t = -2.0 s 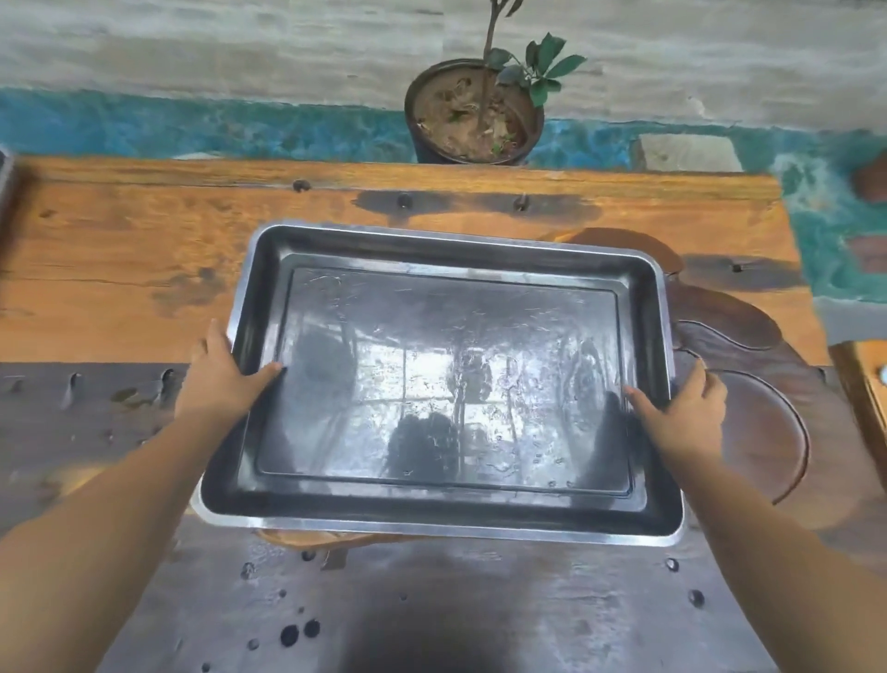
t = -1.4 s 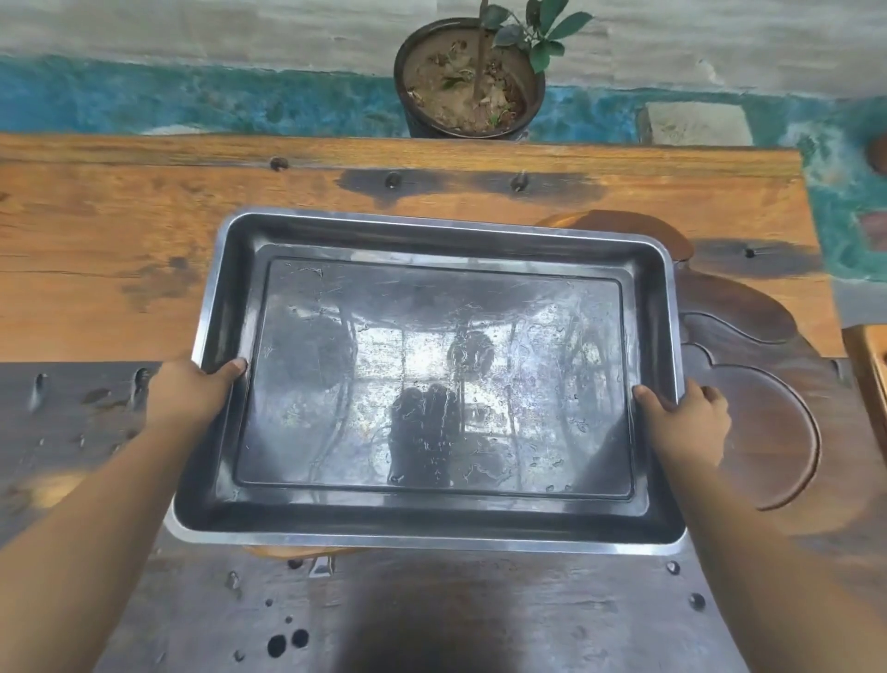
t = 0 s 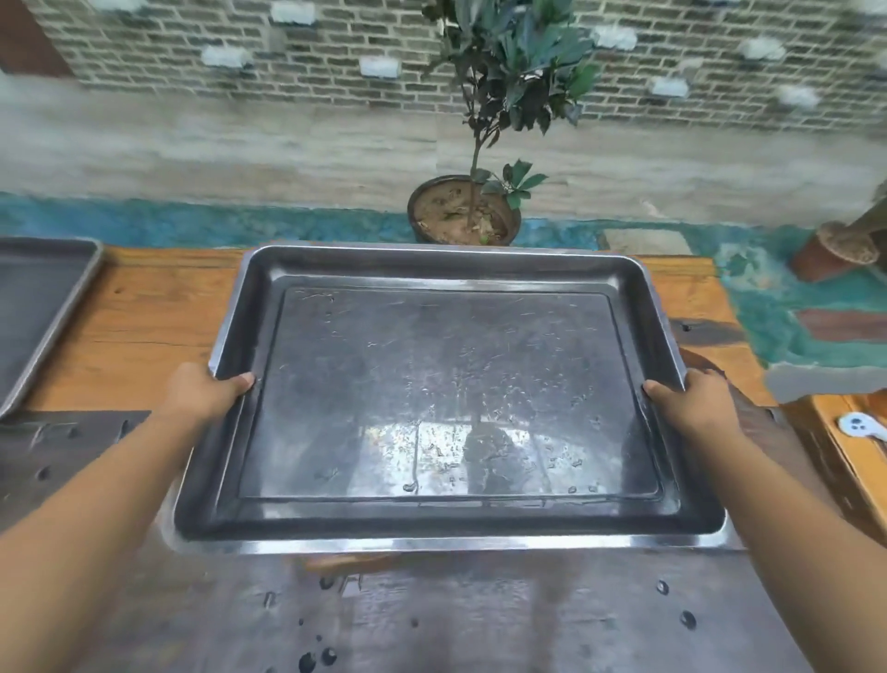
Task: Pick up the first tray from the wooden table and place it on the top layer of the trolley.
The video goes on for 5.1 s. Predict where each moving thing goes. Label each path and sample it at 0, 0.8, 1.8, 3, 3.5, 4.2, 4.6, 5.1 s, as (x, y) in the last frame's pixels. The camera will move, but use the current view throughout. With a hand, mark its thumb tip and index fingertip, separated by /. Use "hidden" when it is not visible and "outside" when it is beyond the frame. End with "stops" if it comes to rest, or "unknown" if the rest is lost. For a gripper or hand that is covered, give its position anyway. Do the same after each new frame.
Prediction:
dark steel tray: (448, 393) (406, 301) outside hidden hidden hidden hidden hidden
left hand: (252, 377)/(221, 398) (106, 279)/(78, 286) unknown
right hand: (647, 382)/(664, 394) (692, 282)/(706, 287) (169, 348)/(194, 337) unknown

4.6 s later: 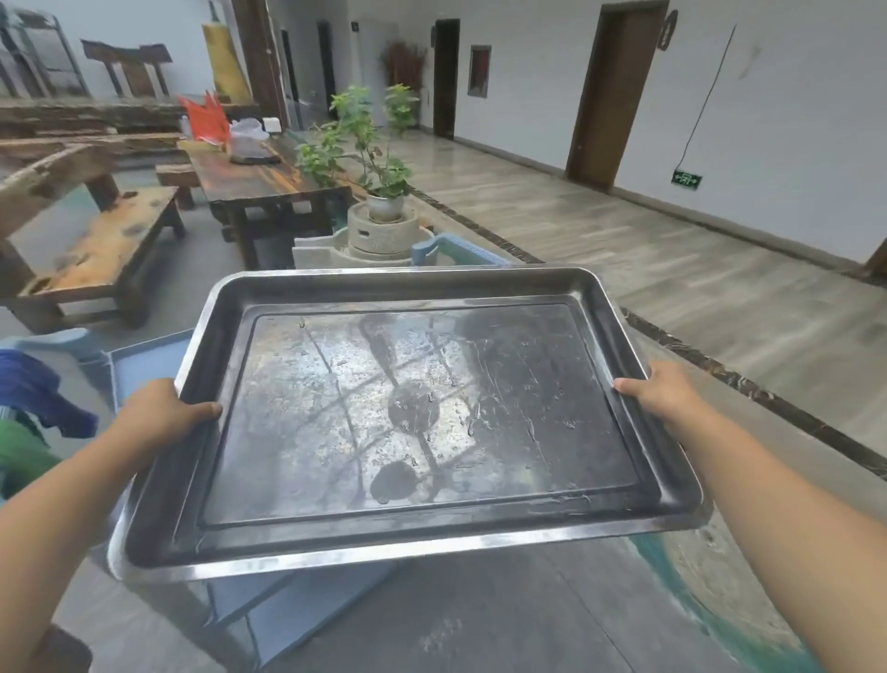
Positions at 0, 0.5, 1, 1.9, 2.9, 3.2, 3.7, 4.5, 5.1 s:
dark steel tray: (416, 413) (378, 340) (341, 335) (330, 358) (331, 353) (329, 345) stops
left hand: (220, 404)/(187, 410) (213, 368)/(178, 376) (186, 375)/(161, 389) (197, 406)/(181, 412) (242, 397)/(207, 387) (312, 367)/(278, 377) (337, 397)/(306, 408) (351, 397)/(312, 408) (359, 391)/(319, 405)
right hand: (610, 385)/(623, 383) (508, 301)/(512, 295) (449, 287)/(454, 288) (424, 319)/(430, 316) (416, 320)/(424, 303) (391, 344)/(396, 331) (391, 373)/(393, 360) (400, 374)/(393, 359) (404, 367)/(392, 355)

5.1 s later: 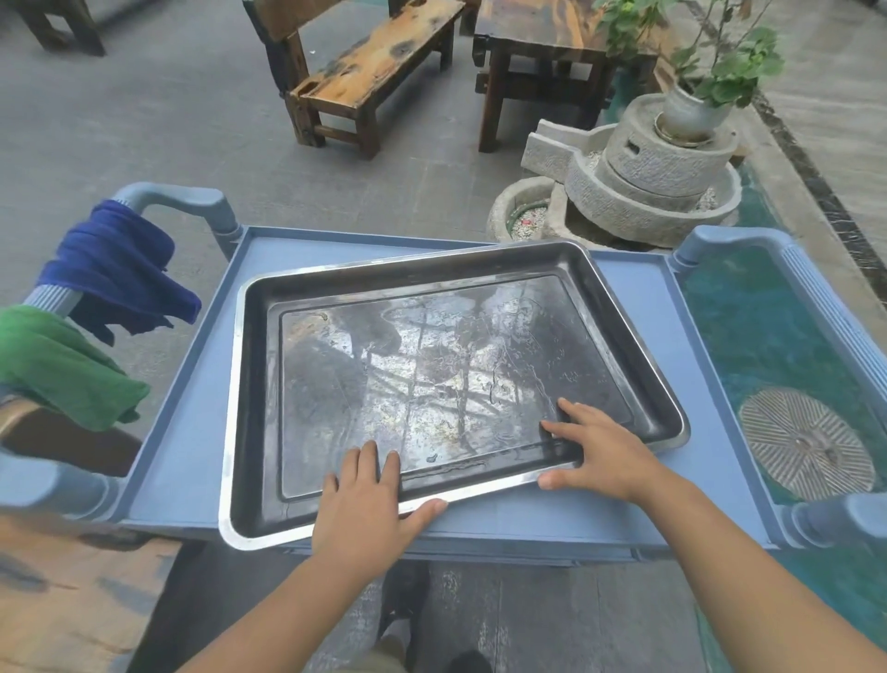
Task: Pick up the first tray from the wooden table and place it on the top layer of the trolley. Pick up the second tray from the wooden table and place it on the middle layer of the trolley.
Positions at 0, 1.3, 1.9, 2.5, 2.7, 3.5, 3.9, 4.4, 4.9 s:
dark steel tray: (437, 382) (446, 391) (492, 345) hidden hidden hidden hidden hidden hidden
left hand: (440, 496)/(394, 448) (467, 473)/(434, 434) (706, 516)/(713, 478) outside unknown
right hand: (538, 483)/(540, 418) (575, 457)/(580, 420) (849, 649)/(886, 644) unknown

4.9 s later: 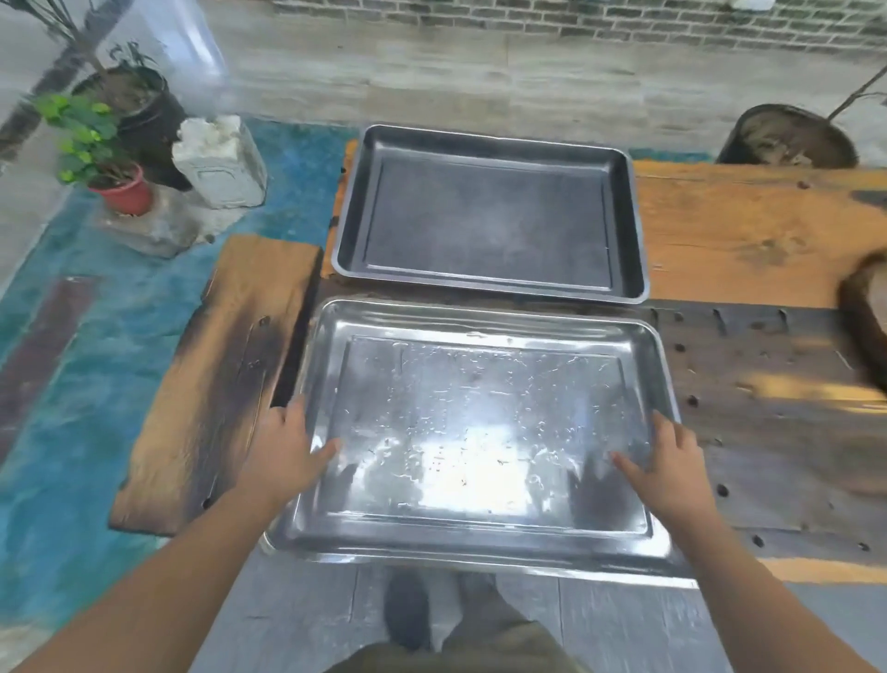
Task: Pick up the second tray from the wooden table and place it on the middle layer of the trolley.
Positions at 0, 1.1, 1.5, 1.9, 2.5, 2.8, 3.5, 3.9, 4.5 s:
shiny silver tray: (482, 437) (489, 447) (478, 432) (484, 387) (480, 281) (421, 267) (51, 435) outside outside
left hand: (340, 439)/(301, 394) (315, 446)/(286, 414) (280, 432)/(269, 416) (259, 377)/(248, 363) (180, 283)/(156, 275) (84, 291)/(50, 277) outside outside unknown
right hand: (611, 456)/(654, 417) (664, 455)/(686, 455) (670, 434)/(682, 427) (710, 393)/(724, 390) (776, 277)/(805, 279) (750, 241)/(775, 240) (382, 239)/(396, 234) (155, 291)/(182, 271) outside

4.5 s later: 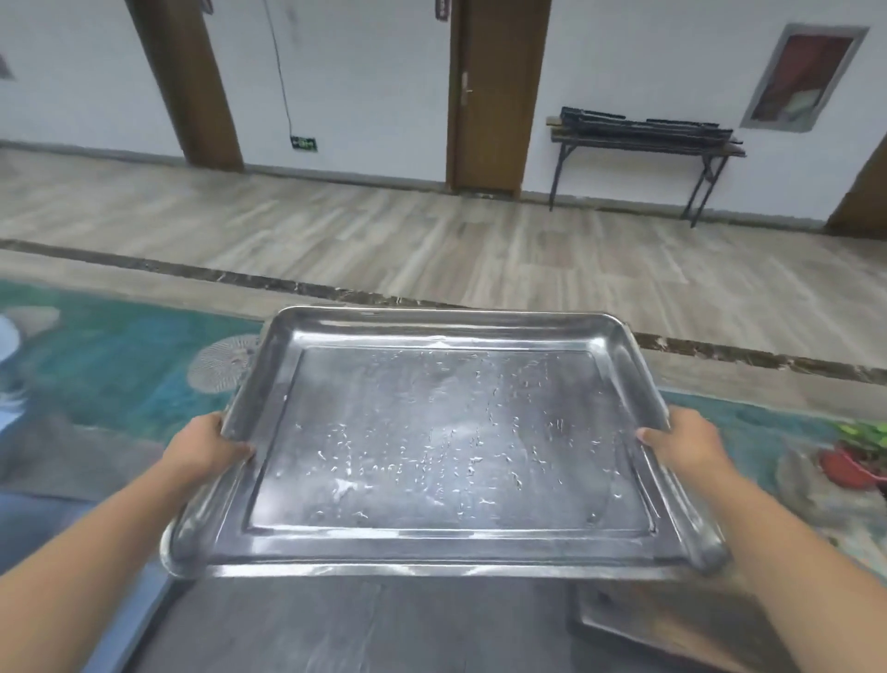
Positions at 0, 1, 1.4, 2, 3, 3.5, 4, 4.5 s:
shiny silver tray: (446, 441) (108, 488) (22, 577) outside outside outside outside outside
left hand: (251, 453)/(236, 445) outside outside outside outside outside outside outside
right hand: (639, 432)/(652, 433) (265, 360)/(276, 350) (187, 392)/(201, 381) (124, 443)/(134, 436) (101, 519)/(118, 505) (56, 539)/(71, 527) (34, 541)/(47, 528) (13, 539)/(30, 517)

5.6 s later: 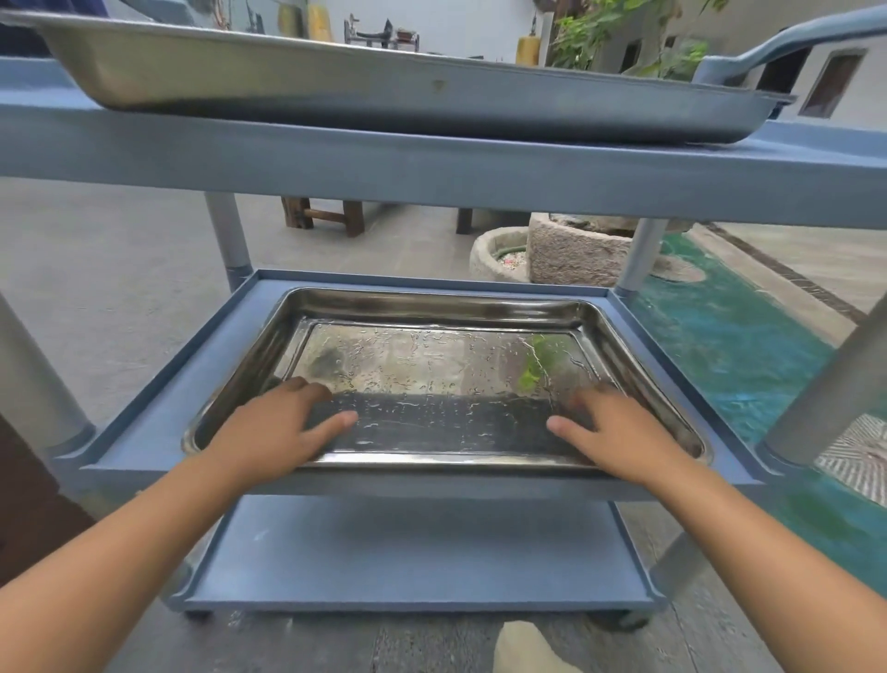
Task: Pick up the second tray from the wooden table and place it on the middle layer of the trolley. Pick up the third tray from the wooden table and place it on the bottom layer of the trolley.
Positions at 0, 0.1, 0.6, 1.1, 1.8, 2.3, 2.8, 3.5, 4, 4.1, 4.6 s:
shiny silver tray: (446, 382) (446, 382) (447, 382) (432, 372) (424, 362) (428, 355) (427, 350) outside stops
left hand: (354, 414)/(334, 397) (351, 435)/(337, 412) (359, 462)/(332, 437) (382, 446)/(346, 430) (399, 434)/(357, 417) (402, 436)/(358, 423) (394, 431)/(351, 421) (396, 439)/(369, 417) (428, 336)/(404, 344) (468, 305)/(440, 314) unknown
right hand: (549, 419)/(565, 404) (543, 438)/(559, 419) (542, 461)/(549, 430) (544, 430)/(560, 419) (543, 405)/(560, 402) (547, 404)/(563, 402) (540, 404)/(562, 402) (543, 420)/(557, 395) (599, 336)/(616, 362) (633, 307)/(653, 346) unknown

